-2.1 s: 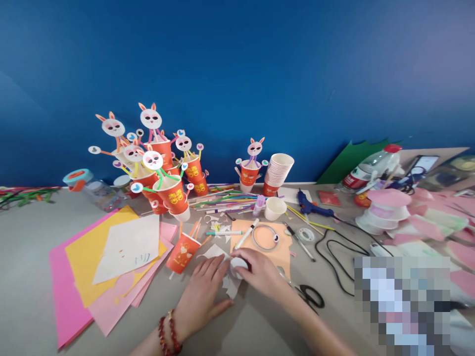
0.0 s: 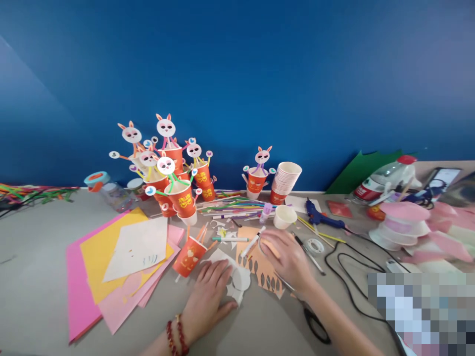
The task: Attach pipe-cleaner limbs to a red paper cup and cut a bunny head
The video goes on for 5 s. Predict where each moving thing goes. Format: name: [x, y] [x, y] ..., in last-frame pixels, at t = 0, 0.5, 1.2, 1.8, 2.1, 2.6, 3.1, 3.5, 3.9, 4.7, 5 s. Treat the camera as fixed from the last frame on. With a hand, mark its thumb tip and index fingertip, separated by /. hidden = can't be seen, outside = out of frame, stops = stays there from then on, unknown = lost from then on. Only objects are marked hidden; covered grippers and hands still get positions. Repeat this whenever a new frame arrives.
black-handled scissors: [313, 321] [313, 321] [313, 321] [313, 321] [313, 321] [313, 321] [313, 321] [313, 321] [310, 311] [329, 322] [313, 317]
pink paper scrap: hidden hidden hidden hidden hidden hidden [334, 298] [280, 290] [257, 268] [248, 263] [247, 259]
left hand: [231, 299]/[235, 268] [232, 301]/[233, 267] [234, 298]/[231, 264] [241, 288]/[237, 257] [254, 277]/[254, 255] [262, 262]/[264, 242] [274, 266]/[277, 247] [292, 286]/[284, 293] [258, 269]/[257, 267] [249, 255]/[248, 265] [248, 253]/[246, 262]
right hand: [267, 245]/[260, 239] [254, 286]/[246, 284] [286, 297]/[278, 279] [293, 288]/[283, 278] [304, 266]/[298, 261] [327, 280]/[319, 278] [362, 297]/[359, 299] [306, 272]/[303, 275] [319, 308]/[326, 308] [337, 333]/[339, 342] [313, 345]/[306, 335]

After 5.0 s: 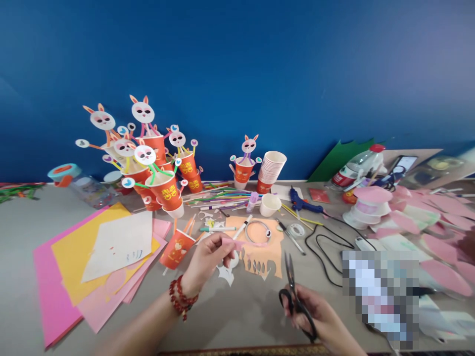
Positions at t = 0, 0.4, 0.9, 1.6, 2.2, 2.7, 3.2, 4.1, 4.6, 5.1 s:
black-handled scissors: [293, 293] [277, 291] [265, 284] stops
pink paper scrap: [233, 247] [239, 249] [251, 257] [254, 255] [253, 252] [250, 252] [248, 250] stops
left hand: [235, 241]/[233, 250] [239, 243]/[237, 254] [250, 251]/[249, 261] [253, 250]/[249, 260] [252, 246]/[250, 256] [250, 243]/[246, 253] [249, 241]/[245, 251] [247, 236]/[242, 245] [247, 238]/[243, 243] [253, 253]/[245, 265]
right hand: [292, 317]/[286, 309] [275, 311]/[289, 304] [263, 300]/[273, 298] [265, 292]/[268, 296] [263, 290]/[277, 294] [261, 290]/[279, 294] [262, 293]/[281, 295] [261, 292]/[282, 296] [261, 292]/[281, 296] [263, 294]/[276, 296]

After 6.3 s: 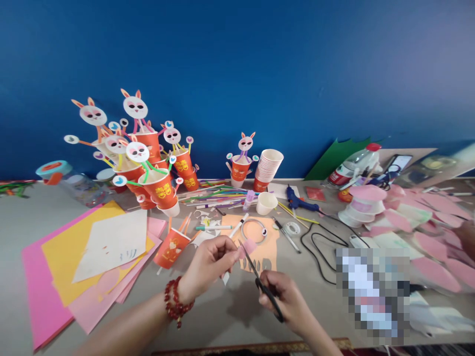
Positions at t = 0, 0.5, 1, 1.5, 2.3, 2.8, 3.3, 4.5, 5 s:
pink paper scrap: [248, 247] [249, 249] [251, 252] [251, 256] [248, 258] [243, 252] [239, 247] [245, 255] [247, 260]

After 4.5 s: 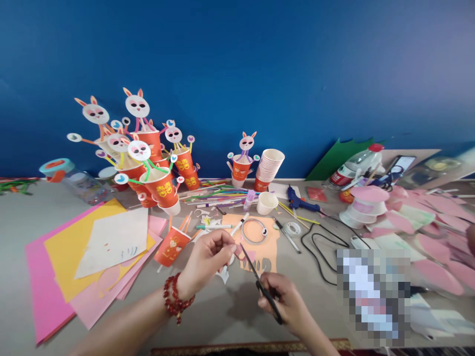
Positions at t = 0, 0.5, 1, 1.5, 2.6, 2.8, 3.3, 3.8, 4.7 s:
black-handled scissors: [260, 283] [262, 281] [262, 280] [265, 282] [289, 271] [281, 270] [275, 282] [264, 282] [264, 282]
pink paper scrap: [245, 254] [247, 259] [246, 260] [245, 262] [242, 265] [242, 265] [242, 265] [250, 265] [260, 238]
small pink paper cutout: hidden hidden hidden hidden [246, 237] [240, 244] [224, 251] [219, 249] [226, 258]
left hand: [238, 246]/[236, 252] [240, 248]/[236, 253] [241, 248]/[236, 253] [242, 247]/[235, 254] [246, 233]/[243, 241] [238, 239]/[237, 246] [223, 249]/[221, 253] [219, 245]/[216, 252] [225, 252]/[221, 258]
right hand: [260, 301]/[274, 298] [259, 304]/[272, 300] [260, 302]/[274, 299] [262, 302]/[277, 297] [272, 279]/[286, 283] [274, 279]/[283, 279] [277, 286]/[279, 280] [261, 257]/[261, 263] [230, 257]/[234, 265]

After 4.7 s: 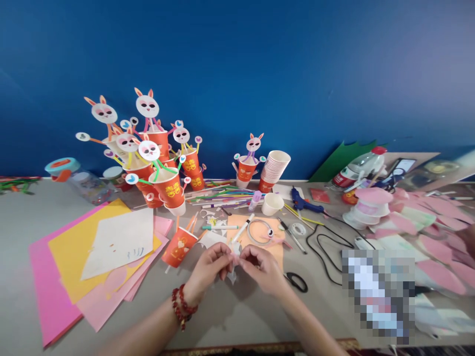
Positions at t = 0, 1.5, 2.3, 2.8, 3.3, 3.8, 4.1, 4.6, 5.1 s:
small pink paper cutout: [235, 259] [233, 259] [229, 250] [233, 261] hidden hidden hidden hidden hidden
glue stick: [255, 202] [239, 211] [245, 226] [245, 264] [249, 268] [251, 269] [250, 270] [252, 266] [252, 266]
purple glue cap: [257, 197] [241, 199] [225, 211] stops
left hand: [234, 253]/[230, 259] [237, 254]/[230, 261] [230, 247]/[224, 254] [226, 263]/[233, 260] [230, 276]/[245, 259] [230, 280]/[247, 258] stops
right hand: [239, 258]/[243, 266] [240, 205]/[240, 204] [245, 231]/[241, 222] [246, 275]/[242, 253] [249, 279]/[244, 256] [252, 279]/[242, 252] [250, 280]/[240, 251] [253, 277]/[244, 245] [252, 275]/[243, 240]

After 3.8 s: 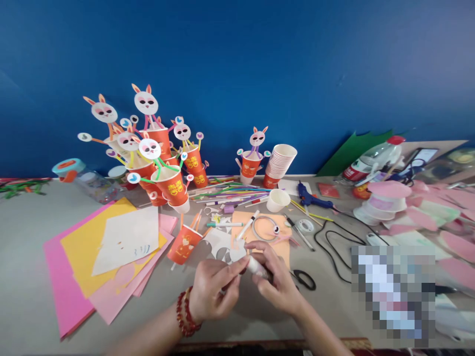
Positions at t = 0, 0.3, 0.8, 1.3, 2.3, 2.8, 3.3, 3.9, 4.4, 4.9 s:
small pink paper cutout: hidden hidden hidden hidden hidden hidden hidden [245, 256] [244, 257] [235, 250]
glue stick: [257, 267] [255, 268] [258, 265] [258, 264] [259, 261] [258, 263] [260, 264] [256, 259] [254, 261] [266, 257]
left hand: [235, 279]/[252, 257] [235, 278]/[252, 256] [236, 283]/[252, 257] [236, 281]/[251, 256] [237, 280]/[250, 256] [237, 276]/[251, 254] [238, 280]/[252, 258] [238, 266]/[242, 250] [237, 263]/[243, 260] [232, 247]/[227, 255]
right hand: [258, 277]/[247, 250] [256, 279]/[245, 249] [259, 275]/[248, 243] [257, 274]/[248, 238] [258, 271]/[247, 236] [257, 272]/[245, 238] [257, 271]/[248, 237] [251, 264]/[246, 236] [249, 267]/[245, 241] [258, 256]/[257, 253]

